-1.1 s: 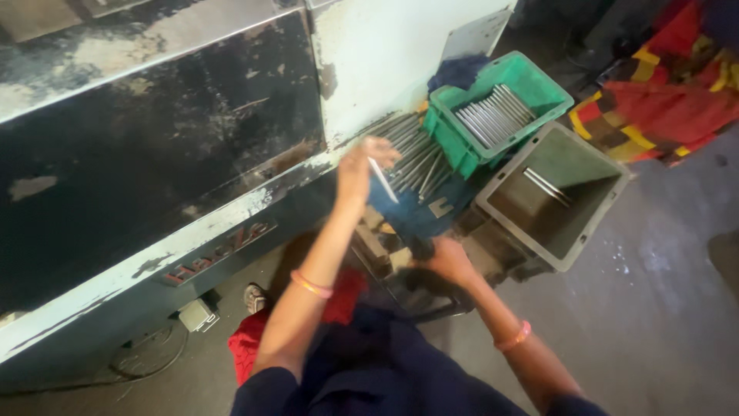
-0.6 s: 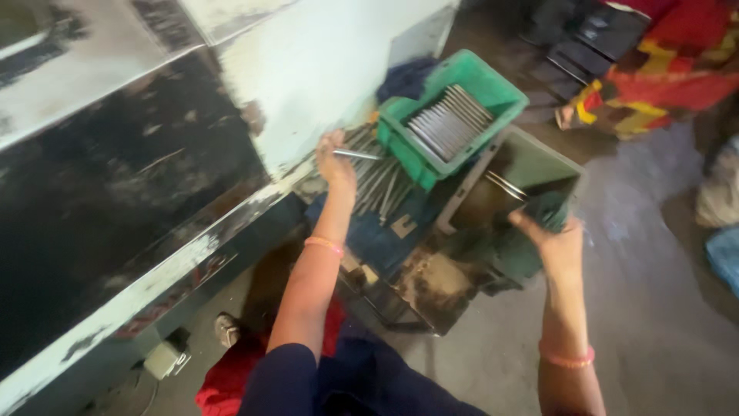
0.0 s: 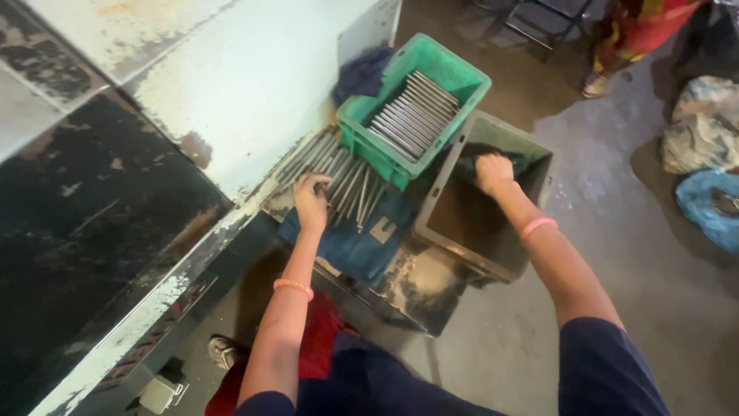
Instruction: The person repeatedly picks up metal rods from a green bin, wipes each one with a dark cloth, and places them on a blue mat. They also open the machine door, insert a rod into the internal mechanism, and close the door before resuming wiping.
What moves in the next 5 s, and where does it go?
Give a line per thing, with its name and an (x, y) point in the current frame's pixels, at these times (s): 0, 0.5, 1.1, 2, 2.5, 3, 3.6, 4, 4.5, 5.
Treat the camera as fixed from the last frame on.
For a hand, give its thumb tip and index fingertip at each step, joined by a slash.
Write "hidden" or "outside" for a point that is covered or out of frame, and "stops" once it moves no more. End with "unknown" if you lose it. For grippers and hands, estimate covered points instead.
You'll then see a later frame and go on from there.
dark green cloth: (485, 165) (504, 170) (491, 169) (491, 167) (383, 231) (425, 196) (325, 241) (348, 232) (364, 203) (315, 267)
pair of shiny metal rods: hidden hidden hidden hidden (367, 203) (315, 218) (300, 234) (290, 245) (271, 236) (318, 229)
left hand: (321, 182)/(329, 173) (291, 221)/(295, 214) (268, 250)/(271, 243) (248, 276)/(253, 267) (362, 238)/(358, 227) (330, 238)/(329, 232) (310, 259)/(303, 266) (282, 275)/(270, 276) (280, 259)/(287, 261) (293, 267)/(290, 273)
right hand: (475, 177)/(478, 165) (468, 169)/(468, 160) (468, 174)/(469, 168) (484, 131)/(500, 129) (378, 197)/(380, 183) (416, 177)/(429, 164) (338, 237)/(321, 221) (341, 225)/(339, 215) (372, 160)/(359, 160) (301, 253)/(299, 241)

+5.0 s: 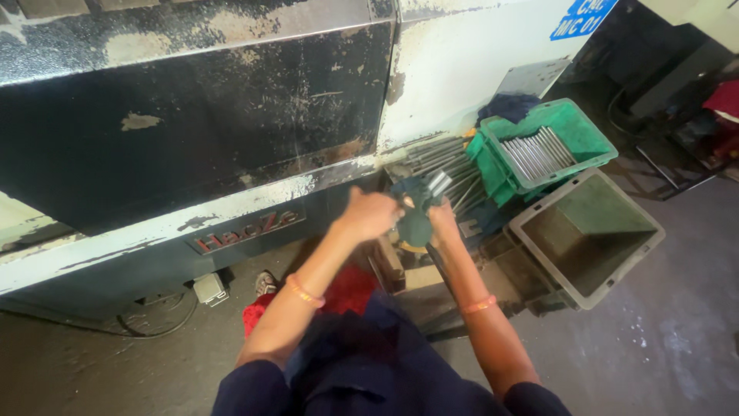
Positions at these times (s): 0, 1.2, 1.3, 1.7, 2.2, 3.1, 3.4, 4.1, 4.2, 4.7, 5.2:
dark green cloth: (413, 214) (414, 238) (423, 241) (507, 291) (595, 246) (552, 236) stops
pair of shiny metal rods: (427, 191) (407, 210) (408, 215) (393, 194) (435, 161) (436, 173) hidden hidden hidden hidden hidden
shiny metal rod: hidden hidden hidden hidden hidden hidden hidden (448, 176) (432, 179) (377, 194) (376, 171)
left hand: (396, 206)/(389, 213) (416, 188)/(430, 179) (408, 185)/(423, 176) (364, 162)/(373, 157) (412, 129)/(417, 128) (405, 181)/(413, 180) (332, 224)/(334, 221) (225, 274)/(225, 268) (258, 252)/(262, 244) (360, 201)/(371, 190) (345, 182)/(353, 179)
right hand: (409, 198)/(409, 192) (410, 242)/(412, 216) (423, 256)/(420, 230) (524, 301)/(531, 272) (609, 244)/(631, 233) (532, 217)/(547, 203) (432, 192)/(435, 170) (457, 165)/(467, 154) (446, 166)/(449, 158) (386, 176)/(381, 168) (389, 169)/(403, 158)

